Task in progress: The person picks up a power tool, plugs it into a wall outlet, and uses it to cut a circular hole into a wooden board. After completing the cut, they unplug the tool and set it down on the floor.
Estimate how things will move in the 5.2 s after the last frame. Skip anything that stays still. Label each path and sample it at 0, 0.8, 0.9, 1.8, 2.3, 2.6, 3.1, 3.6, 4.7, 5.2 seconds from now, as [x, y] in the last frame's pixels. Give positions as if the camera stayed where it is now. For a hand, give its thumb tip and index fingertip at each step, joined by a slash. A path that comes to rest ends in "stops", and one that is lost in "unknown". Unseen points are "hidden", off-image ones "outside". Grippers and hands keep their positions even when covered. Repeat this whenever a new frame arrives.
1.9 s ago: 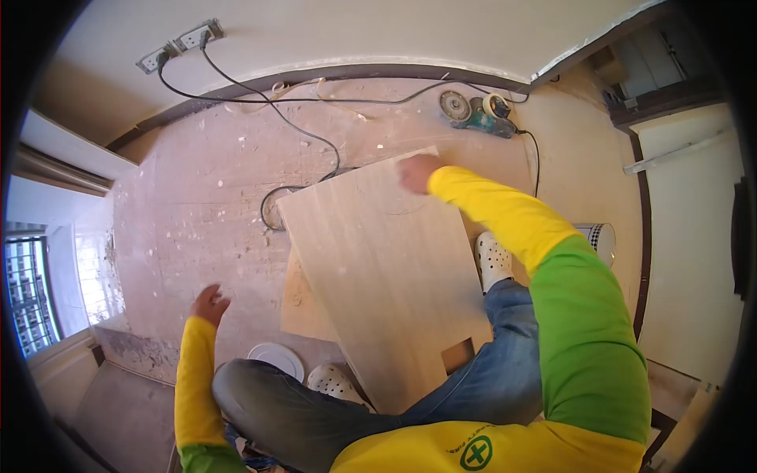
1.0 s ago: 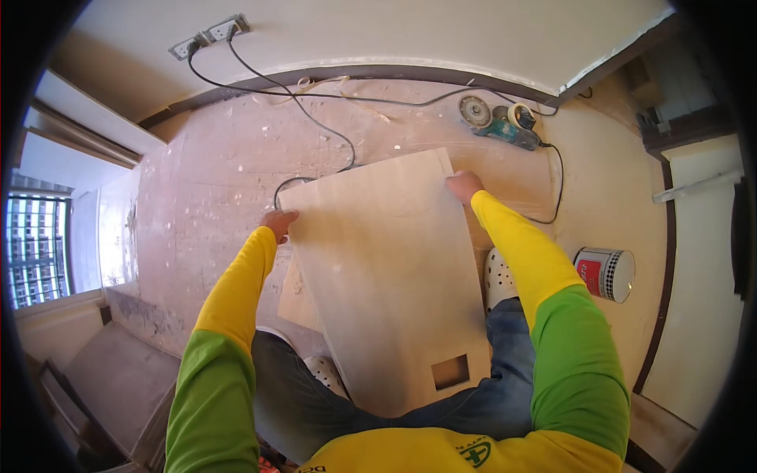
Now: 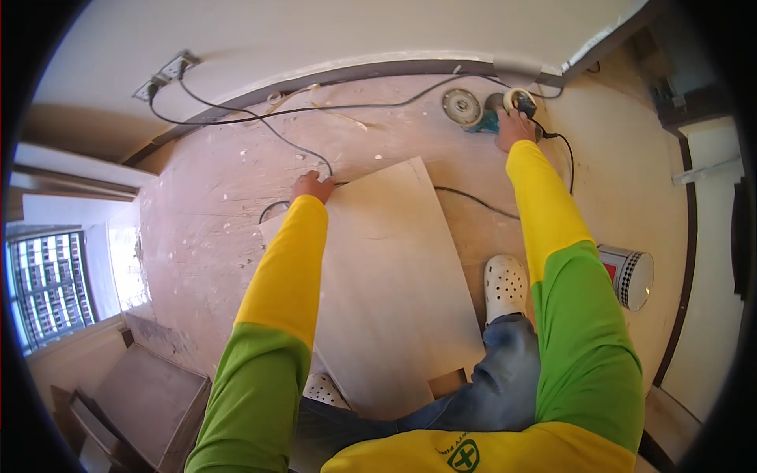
teal angle grinder: [487, 119] [527, 119] [544, 111] [667, 114] [628, 141] [389, 248] [246, 311] [294, 270] [316, 312] [336, 317]
black power cord: [322, 177] [298, 29] [299, 42] [201, 185] [132, 226] [221, 270] stops
left hand: [333, 176]/[319, 175] [265, 8]/[269, 15] [265, 20]/[270, 29] [146, 174]/[155, 160] [111, 270]/[114, 272] [154, 266]/[157, 254] [225, 262]/[271, 256] [300, 257]/[317, 249] [341, 379]/[349, 297] [358, 373]/[366, 299]
right hand: [502, 130]/[502, 109] [526, 141]/[541, 126] [539, 133]/[557, 120] [654, 86]/[653, 78] [663, 146]/[606, 85] [391, 270]/[395, 231] [261, 341]/[281, 291] [335, 328]/[356, 295] [353, 309]/[354, 294] [363, 311]/[366, 299]

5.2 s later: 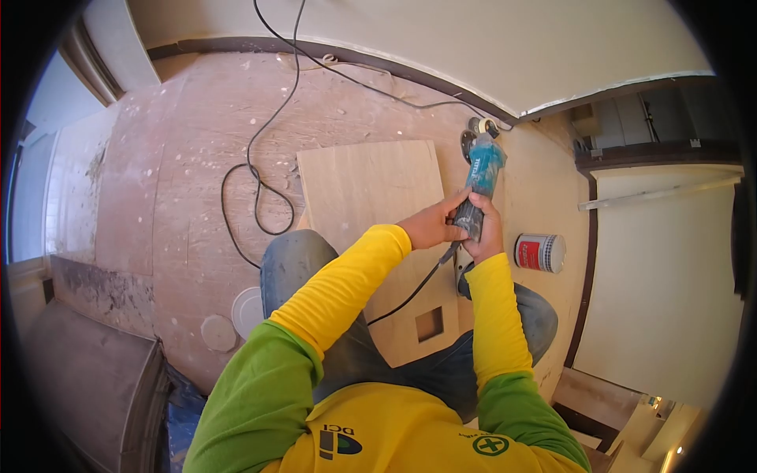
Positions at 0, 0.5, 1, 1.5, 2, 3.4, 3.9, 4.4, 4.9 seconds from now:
teal angle grinder: [480, 181] [475, 169] [456, 163] [403, 163] [391, 161] [388, 159] [386, 159] [388, 162] [389, 166]
left hand: [465, 234]/[471, 186] [463, 225]/[467, 175] [452, 219]/[449, 163] [416, 164]/[416, 171] [402, 160]/[402, 172] [397, 157]/[399, 168] [396, 157]/[399, 169] [397, 162]/[397, 173] [398, 166]/[400, 177]
right hand: [474, 191]/[464, 190] [467, 177]/[459, 179] [448, 172]/[443, 172] [402, 177]/[403, 180] [391, 173]/[392, 178] [388, 170]/[391, 174] [387, 171]/[391, 175] [390, 175]/[393, 179] [392, 179]/[395, 183]

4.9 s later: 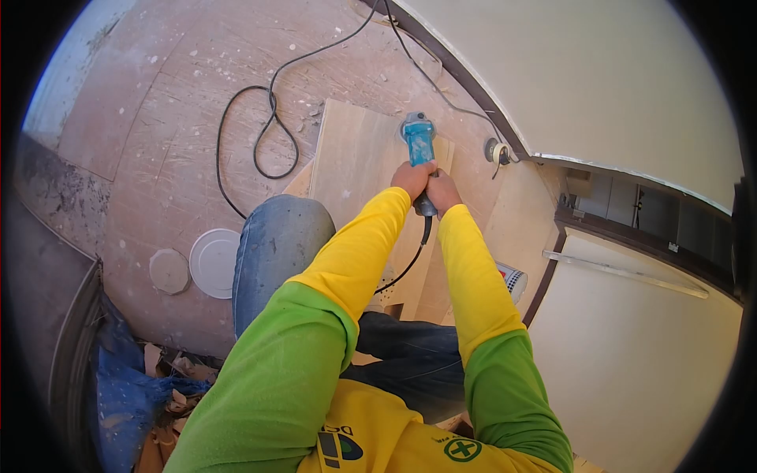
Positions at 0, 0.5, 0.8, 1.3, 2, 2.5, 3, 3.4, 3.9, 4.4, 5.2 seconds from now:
teal angle grinder: [420, 154] [420, 157] [420, 159] [421, 165] [423, 170] [426, 175] [427, 178] [428, 180] [436, 185] [498, 191] [457, 183]
left hand: [432, 159]/[425, 168] [432, 164]/[425, 170] [431, 168]/[425, 173] [434, 174]/[422, 180] [442, 183]/[421, 189] [447, 188]/[425, 194] [449, 192]/[430, 196] [451, 195]/[436, 198] [459, 199]/[462, 199] [518, 220]/[505, 210] [477, 194]/[454, 192]
right hand: [419, 168]/[416, 172] [419, 173]/[419, 175] [421, 177]/[422, 177] [423, 184]/[427, 179] [429, 194]/[433, 185] [435, 201]/[438, 189] [438, 207]/[444, 188] [442, 213]/[447, 188] [459, 221]/[464, 198] [497, 235]/[508, 210] [473, 214]/[470, 196]

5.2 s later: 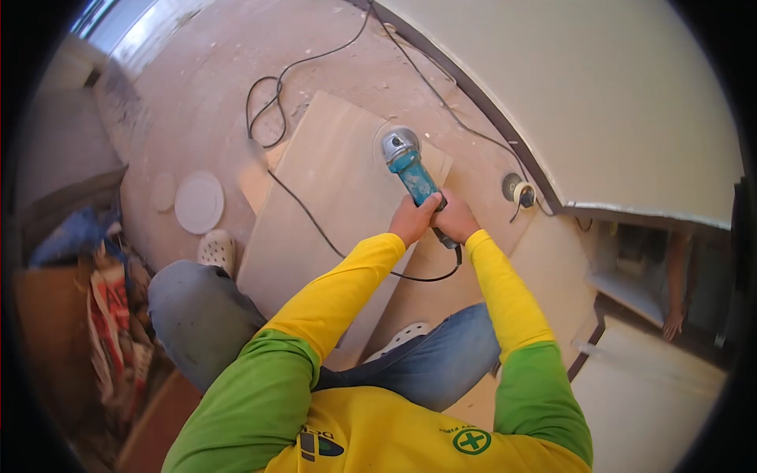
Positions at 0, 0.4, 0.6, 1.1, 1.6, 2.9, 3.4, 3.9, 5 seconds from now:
teal angle grinder: [414, 177] [418, 175] [414, 176] [408, 174] [409, 177] [421, 188] [431, 193] [491, 184] [513, 179]
black power cord: [263, 118] [263, 118] [263, 118] [263, 118] [263, 118] [263, 118] [263, 118] [263, 118] [277, 191]
left hand: [436, 192]/[422, 196] [440, 185]/[436, 192] [435, 183]/[431, 190] [429, 180]/[428, 190] [427, 181]/[430, 191] [447, 191]/[444, 194] [458, 197]/[458, 195] [483, 240]/[476, 229] [369, 279]/[359, 267]
right hand: [424, 214]/[430, 197] [433, 202]/[435, 189] [430, 199]/[433, 187] [427, 195]/[428, 185] [426, 193]/[429, 182] [442, 208]/[442, 185] [458, 217]/[452, 186] [480, 217]/[483, 201] [499, 195]/[501, 183]

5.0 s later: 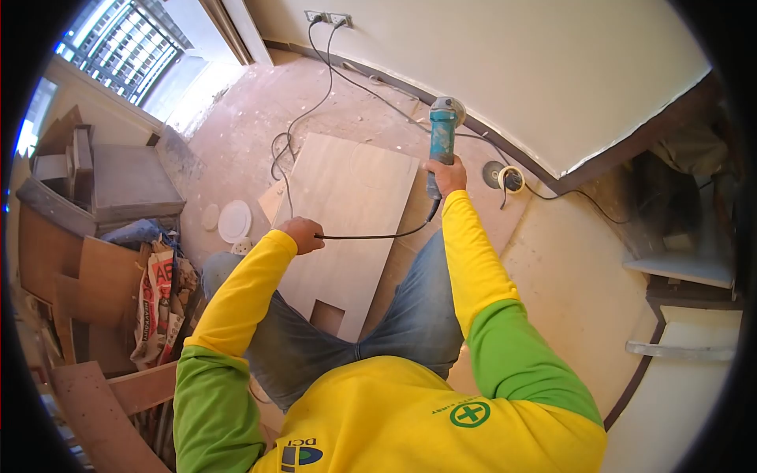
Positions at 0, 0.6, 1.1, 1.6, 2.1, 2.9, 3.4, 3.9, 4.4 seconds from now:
teal angle grinder: [441, 144] [412, 146] [389, 153] [353, 204] [346, 175] [396, 157] stops
black power cord: [292, 213] [305, 221] [293, 223] [271, 257] [284, 153] stops
left hand: [322, 241]/[318, 235] [322, 246]/[322, 242] [294, 241]/[298, 239] [262, 266]/[271, 270] [346, 178]/[349, 199] [407, 161]/[395, 173] [409, 163]/[398, 173] [412, 164]/[400, 175] [410, 172]/[399, 181]
right hand: [427, 159]/[438, 154] [400, 163]/[412, 158] [379, 172]/[397, 168] [324, 226]/[347, 227] [322, 185]/[340, 191] [388, 164]/[392, 171] [390, 165]/[394, 173] [391, 165]/[395, 173] [391, 172]/[395, 179]

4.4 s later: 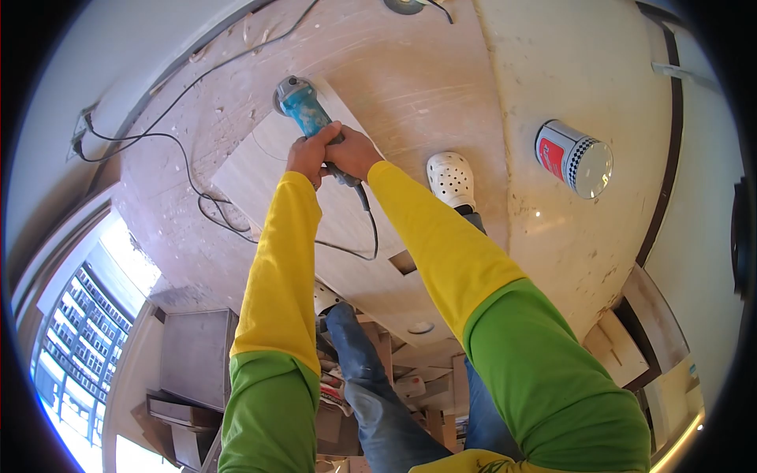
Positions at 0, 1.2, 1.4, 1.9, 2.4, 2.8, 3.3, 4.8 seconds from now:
teal angle grinder: [307, 118] [197, 324] [124, 317] [92, 345] [168, 311] [243, 141] [253, 116] [254, 117]
left hand: [333, 121]/[332, 131] [223, 398]/[236, 349] [141, 372]/[152, 335] [98, 381]/[108, 357] [123, 272]/[133, 246] [179, 170]/[193, 132] [200, 128]/[215, 111] [203, 128]/[217, 112]
right hand: [320, 148]/[327, 136] [224, 397]/[243, 332] [136, 374]/[148, 335] [92, 367]/[110, 350] [137, 310]/[159, 304] [213, 132]/[232, 139] [231, 105]/[242, 115] [236, 110]/[244, 117]

